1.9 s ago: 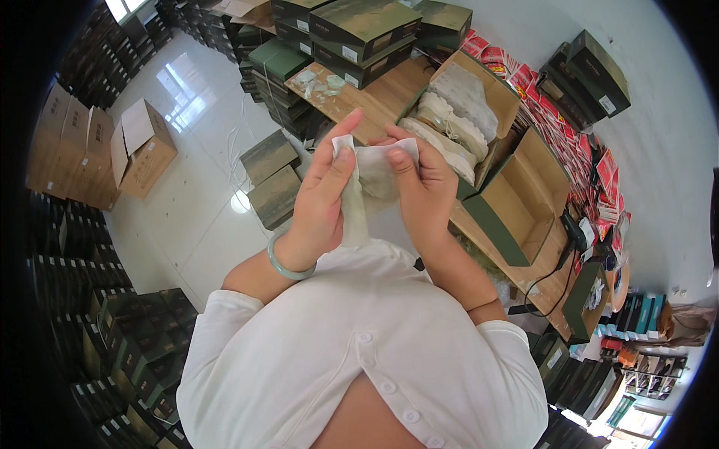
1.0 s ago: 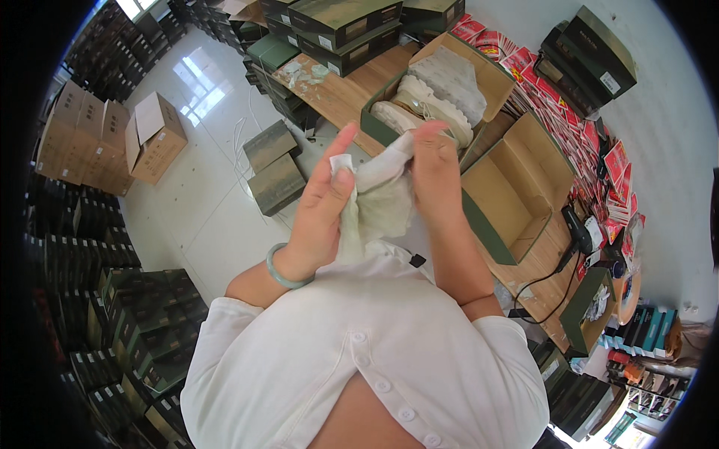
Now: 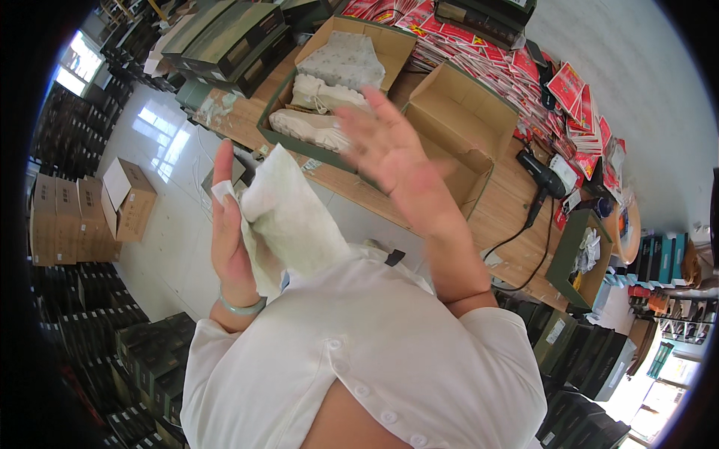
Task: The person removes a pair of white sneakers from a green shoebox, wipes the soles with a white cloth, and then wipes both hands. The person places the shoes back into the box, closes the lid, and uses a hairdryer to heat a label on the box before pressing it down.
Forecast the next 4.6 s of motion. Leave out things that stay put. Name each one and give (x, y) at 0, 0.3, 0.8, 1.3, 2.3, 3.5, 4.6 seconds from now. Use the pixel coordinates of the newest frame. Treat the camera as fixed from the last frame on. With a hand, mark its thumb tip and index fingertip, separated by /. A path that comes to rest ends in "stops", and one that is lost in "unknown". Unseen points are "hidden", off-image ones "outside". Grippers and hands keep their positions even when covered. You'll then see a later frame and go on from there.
white wiping cloth: (286, 219) (264, 183) (284, 136) (370, 153) (425, 267) (473, 364) (444, 307)
left hand: (218, 193)/(232, 143) (204, 150)/(220, 111) (226, 94)/(258, 70) (307, 100)/(347, 91) (428, 307)/(454, 308) (465, 378)/(492, 369) (479, 318)/(475, 346)
right hand: (399, 179)/(369, 91) (346, 168)/(349, 84) unknown

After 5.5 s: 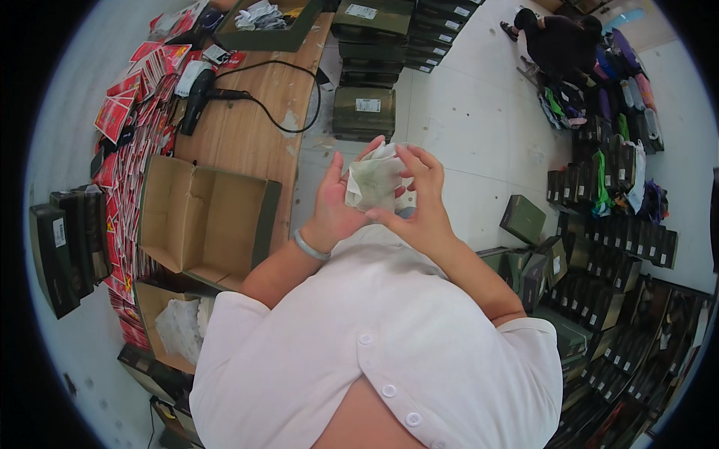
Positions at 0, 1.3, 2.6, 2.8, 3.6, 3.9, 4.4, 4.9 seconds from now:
white wiping cloth: (375, 181) (360, 109) hidden hidden hidden hidden hidden hidden
patterned tissue paper: (178, 326) (178, 326) (178, 326) (184, 339) (213, 366) (221, 364) (229, 351) (223, 363)
left hand: (339, 152)/(384, 140) (322, 267)/(322, 259) (272, 327)/(262, 335) (281, 341)/(274, 347) (232, 392)/(237, 375) (233, 376)/(232, 374) (263, 370)/(245, 375) (270, 366)/(261, 364)
right hand: (382, 203)/(395, 154) (363, 145)/(366, 149) (183, 287)/(176, 283) (180, 309)/(172, 301) (248, 345)/(243, 347) (256, 330)/(245, 339) (258, 302)/(256, 304) (266, 338)/(255, 331)

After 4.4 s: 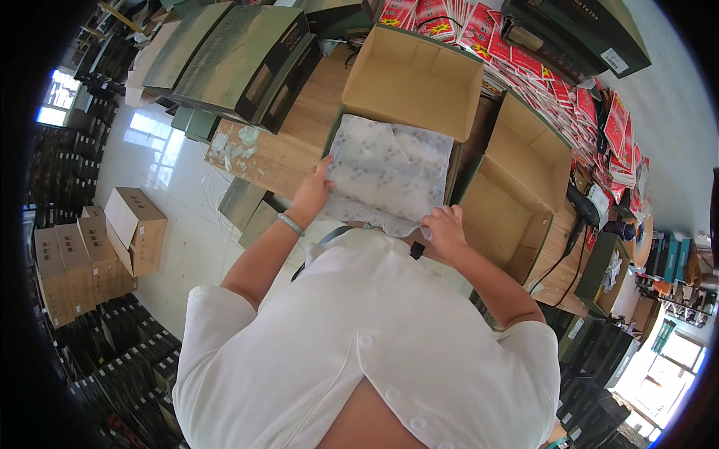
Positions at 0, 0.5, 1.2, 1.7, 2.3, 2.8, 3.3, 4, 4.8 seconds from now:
green shoebox: (393, 159) (393, 159) (393, 159) (393, 159) (393, 159) (393, 159) (393, 159) (386, 158) (376, 154)
left hand: (331, 184)/(330, 157) (346, 212)/(350, 198) (358, 226)/(351, 210) (358, 222)/(350, 211) (358, 219)/(349, 210) (355, 218)/(349, 210) (341, 207)/(338, 201) (295, 165)/(306, 163) (323, 156)/(316, 145)
right hand: (427, 233)/(425, 228) (395, 235)/(400, 218) (379, 233)/(396, 223) (401, 236)/(414, 229) (416, 242)/(426, 230) (423, 248)/(432, 235) (438, 208)/(446, 205) (464, 137)/(458, 129) (427, 181)/(447, 184)

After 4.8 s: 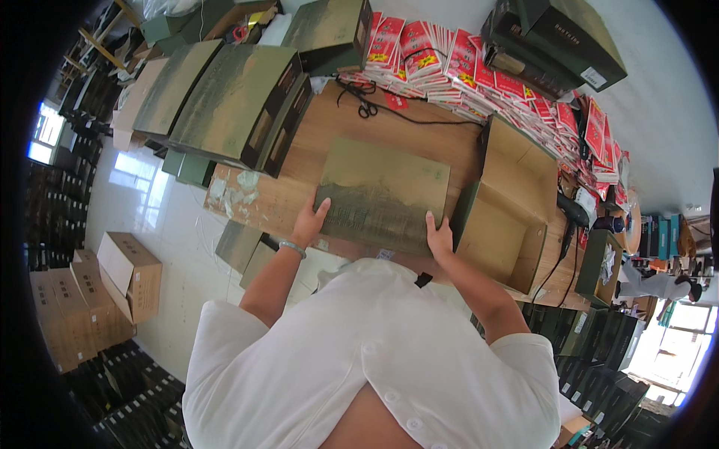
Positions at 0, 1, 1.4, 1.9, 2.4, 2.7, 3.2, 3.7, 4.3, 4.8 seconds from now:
green shoebox: (382, 193) (286, 144) (296, 148) stops
green shoebox with white labels: (508, 213) (508, 213) (485, 208) (487, 212) (483, 229) (484, 225) (460, 171) (476, 203) (490, 213) (503, 203)
black hairdryer: (572, 211) (572, 211) (572, 211) (572, 211) (572, 211) (572, 211) (572, 211) (575, 212) (567, 210) (606, 223)
left hand: (328, 199)/(318, 187) (270, 216)/(286, 211) (397, 243)/(398, 243) (399, 238)/(396, 239) (446, 228)/(432, 210) (432, 221)/(422, 203) (458, 180)/(451, 132) (457, 254)/(472, 189) (482, 265)/(505, 218) (492, 254)/(512, 203)
right hand: (429, 212)/(446, 212) (434, 201)/(432, 197) (539, 195)/(543, 201) (543, 231)/(547, 220) (520, 265)/(515, 263) (532, 269)/(524, 265) (526, 284)/(526, 280) (555, 247)/(565, 251) (558, 219)/(553, 221) (605, 255)/(592, 247)

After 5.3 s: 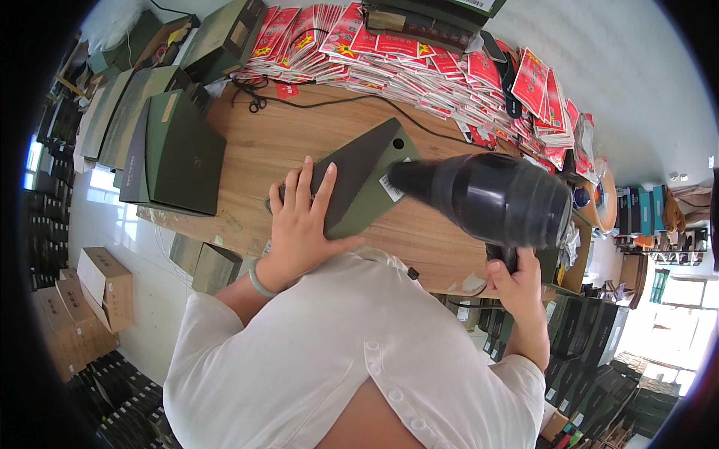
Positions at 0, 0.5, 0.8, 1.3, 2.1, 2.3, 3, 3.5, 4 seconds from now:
green shoebox with white labels: (354, 182) (359, 196) (362, 194) (362, 192) (363, 190) (363, 190) (363, 191) (364, 192) hidden
black hairdryer: (489, 199) (489, 207) (496, 220) (496, 229) (500, 219) (500, 214) (496, 201) (495, 201) (487, 216)
right hand: (486, 260)/(494, 237) (483, 265)/(499, 236) (484, 269)/(499, 242) (483, 277)/(495, 256) (483, 270)/(499, 244) (486, 263)/(502, 237) (483, 252)/(501, 221) (482, 254)/(499, 224) (471, 263)/(489, 233)

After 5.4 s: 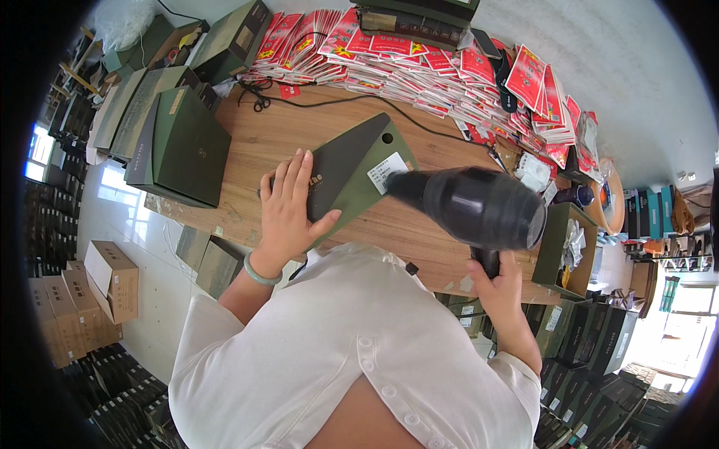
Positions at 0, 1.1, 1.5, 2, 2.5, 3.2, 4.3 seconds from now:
black hairdryer: (475, 207) (477, 182) (471, 185) (484, 193) (476, 176) (474, 212) (469, 183)
right hand: (469, 262)/(483, 237) (464, 242)/(482, 208) (457, 248)/(473, 217) (477, 253)/(496, 222) (469, 243)/(484, 210) (469, 267)/(480, 243) (467, 245)/(484, 212)

